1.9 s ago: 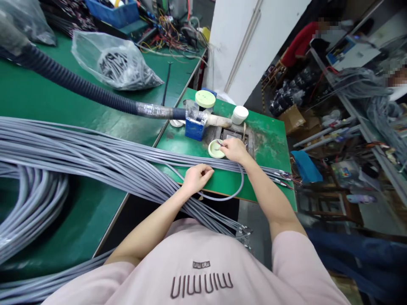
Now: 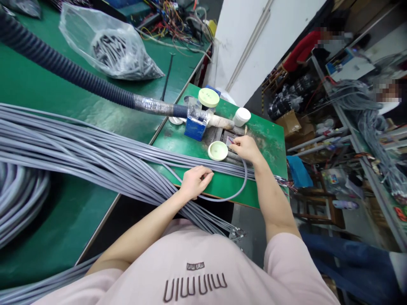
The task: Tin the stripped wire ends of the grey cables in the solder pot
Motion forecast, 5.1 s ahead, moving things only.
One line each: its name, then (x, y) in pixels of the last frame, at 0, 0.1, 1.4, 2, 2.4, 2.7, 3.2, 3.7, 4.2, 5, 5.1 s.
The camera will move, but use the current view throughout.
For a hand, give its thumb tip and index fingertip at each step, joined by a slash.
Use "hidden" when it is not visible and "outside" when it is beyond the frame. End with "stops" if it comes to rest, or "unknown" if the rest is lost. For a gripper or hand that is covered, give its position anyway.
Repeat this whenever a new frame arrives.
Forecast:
grey cable with stripped wire ends: (225, 199) (225, 200) (223, 195) (227, 207) (238, 222) (239, 222) (236, 222) (235, 235) (233, 236) (227, 225) (227, 225)
left hand: (212, 174)/(213, 175) (212, 174)/(213, 175) (212, 173)/(213, 175) (214, 174)/(214, 175) (232, 180)/(231, 178) (235, 184)/(235, 182) (237, 188)/(238, 188) (246, 211)/(242, 208) (242, 208)/(240, 208) (231, 192)/(232, 190) (227, 187)/(229, 185)
right hand: (232, 145)/(234, 151) (230, 146)/(232, 151) (238, 142)/(239, 145) (240, 151)/(244, 160) (232, 177)/(232, 186) (239, 185)/(236, 177) (237, 192)/(234, 182) (243, 187)/(239, 195) (246, 194)/(241, 190) (240, 185)/(236, 183) (242, 188)/(239, 181)

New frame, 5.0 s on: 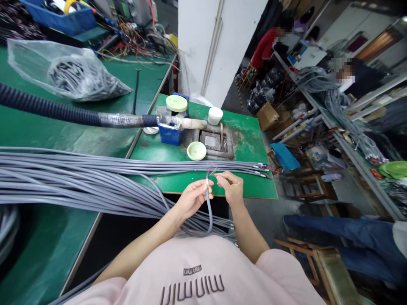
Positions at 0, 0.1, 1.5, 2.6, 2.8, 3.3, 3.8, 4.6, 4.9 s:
grey cable with stripped wire ends: (211, 217) (210, 216) (219, 214) (204, 180) (204, 180) (203, 184) (203, 187) (207, 165) (208, 165)
left hand: (208, 185)/(212, 184) (204, 181)/(208, 180) (177, 175)/(179, 171) stops
right hand: (218, 177)/(214, 176) (220, 179)/(216, 173) (233, 164)/(228, 156) (206, 137)/(204, 139) (203, 138)/(202, 141) (196, 140)/(198, 144) (197, 141)/(198, 144) (219, 127)/(218, 130) (216, 128)/(215, 131)

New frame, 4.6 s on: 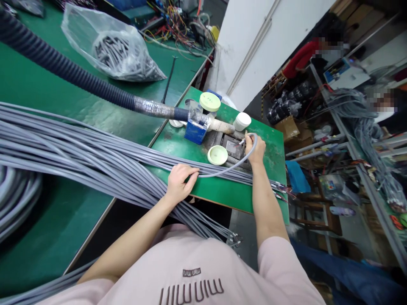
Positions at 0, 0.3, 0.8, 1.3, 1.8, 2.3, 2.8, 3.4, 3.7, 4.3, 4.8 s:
grey cable with stripped wire ends: (225, 171) (224, 171) (233, 208) (236, 233) (231, 235) (225, 215) (229, 218) (230, 238) stops
left hand: (197, 174)/(200, 172) (197, 174)/(200, 172) (198, 174)/(201, 172) (230, 185)/(232, 197) (229, 190)/(231, 198) (233, 202)/(227, 216) (233, 197)/(226, 208) (231, 192)/(226, 194) (231, 192)/(226, 194) (233, 194)/(227, 194) (233, 193)/(226, 198)
right hand: (247, 135)/(244, 138) (243, 136)/(240, 138) (252, 160)/(248, 154) (228, 203)/(222, 192) (230, 212)/(224, 215) (221, 218)/(216, 233) (224, 219)/(214, 232) stops

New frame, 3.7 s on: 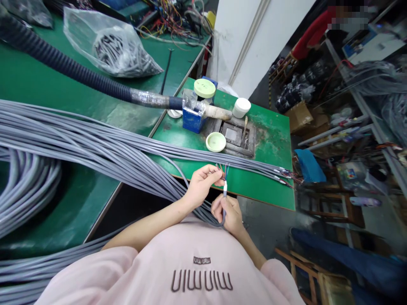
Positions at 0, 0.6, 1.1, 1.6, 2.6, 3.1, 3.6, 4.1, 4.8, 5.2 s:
grey cable with stripped wire ends: (225, 215) (222, 217) (223, 216) (223, 214) (222, 212) (222, 213) (239, 219) (218, 215) hidden hidden
grey cable with stripped wire ends: hidden hidden hidden hidden hidden hidden hidden hidden (240, 196) (228, 196)
left hand: (223, 172)/(220, 175) (225, 174)/(221, 176) (225, 172)/(220, 178) (226, 173)/(219, 177) (226, 172)/(219, 176) (222, 170)/(221, 176) (236, 181)/(233, 181) (223, 165)/(222, 164) (232, 193)/(232, 187) (223, 175)/(219, 175)
right hand: (222, 197)/(214, 210) (220, 199)/(212, 211) (221, 199)/(212, 211) (222, 199)/(214, 211) (223, 197)/(214, 209) (223, 197)/(214, 209) (241, 209)/(231, 219) (228, 213)/(222, 219) (237, 199)/(229, 199) (224, 197)/(218, 202)

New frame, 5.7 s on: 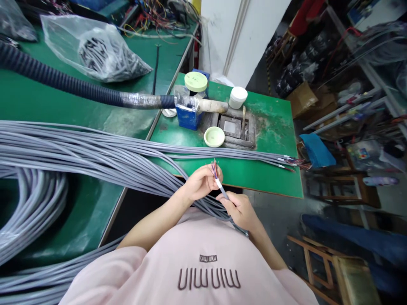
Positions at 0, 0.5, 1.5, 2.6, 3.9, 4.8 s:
grey cable with stripped wire ends: (225, 196) (221, 199) (224, 201) (223, 200) (244, 186) (236, 183)
left hand: (218, 173)/(216, 176) (211, 182)/(209, 187) (214, 186)/(212, 190) (214, 199)/(212, 194) (229, 175)/(226, 175) (200, 162)/(201, 163)
right hand: (222, 198)/(216, 203) (219, 203)/(214, 209) (217, 202)/(210, 206) (217, 202)/(212, 206) (235, 176)/(230, 182) (239, 128)/(249, 137)

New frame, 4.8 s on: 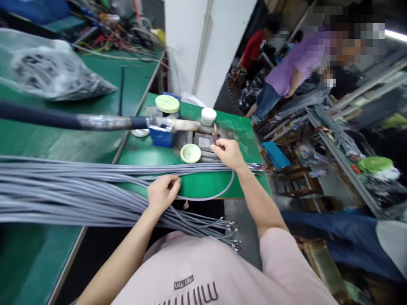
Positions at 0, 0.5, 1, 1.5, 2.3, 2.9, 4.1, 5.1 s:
grey cable with stripped wire ends: (215, 197) (205, 196) (207, 193) (210, 186) (211, 188) (207, 195) (211, 187) (216, 203)
left hand: (178, 181)/(179, 182) (175, 180)/(177, 181) (174, 181)/(176, 181) (174, 180)/(175, 181) (175, 180)/(176, 182) (226, 219)/(237, 211) (176, 182)/(179, 181) (180, 181)/(182, 180)
right hand: (211, 145)/(220, 152) (190, 151)/(192, 155) (195, 147)/(197, 151) (211, 139)/(212, 145) (206, 139)/(211, 145) (194, 146)/(196, 151) (211, 138)/(212, 142) (213, 155)/(218, 163)

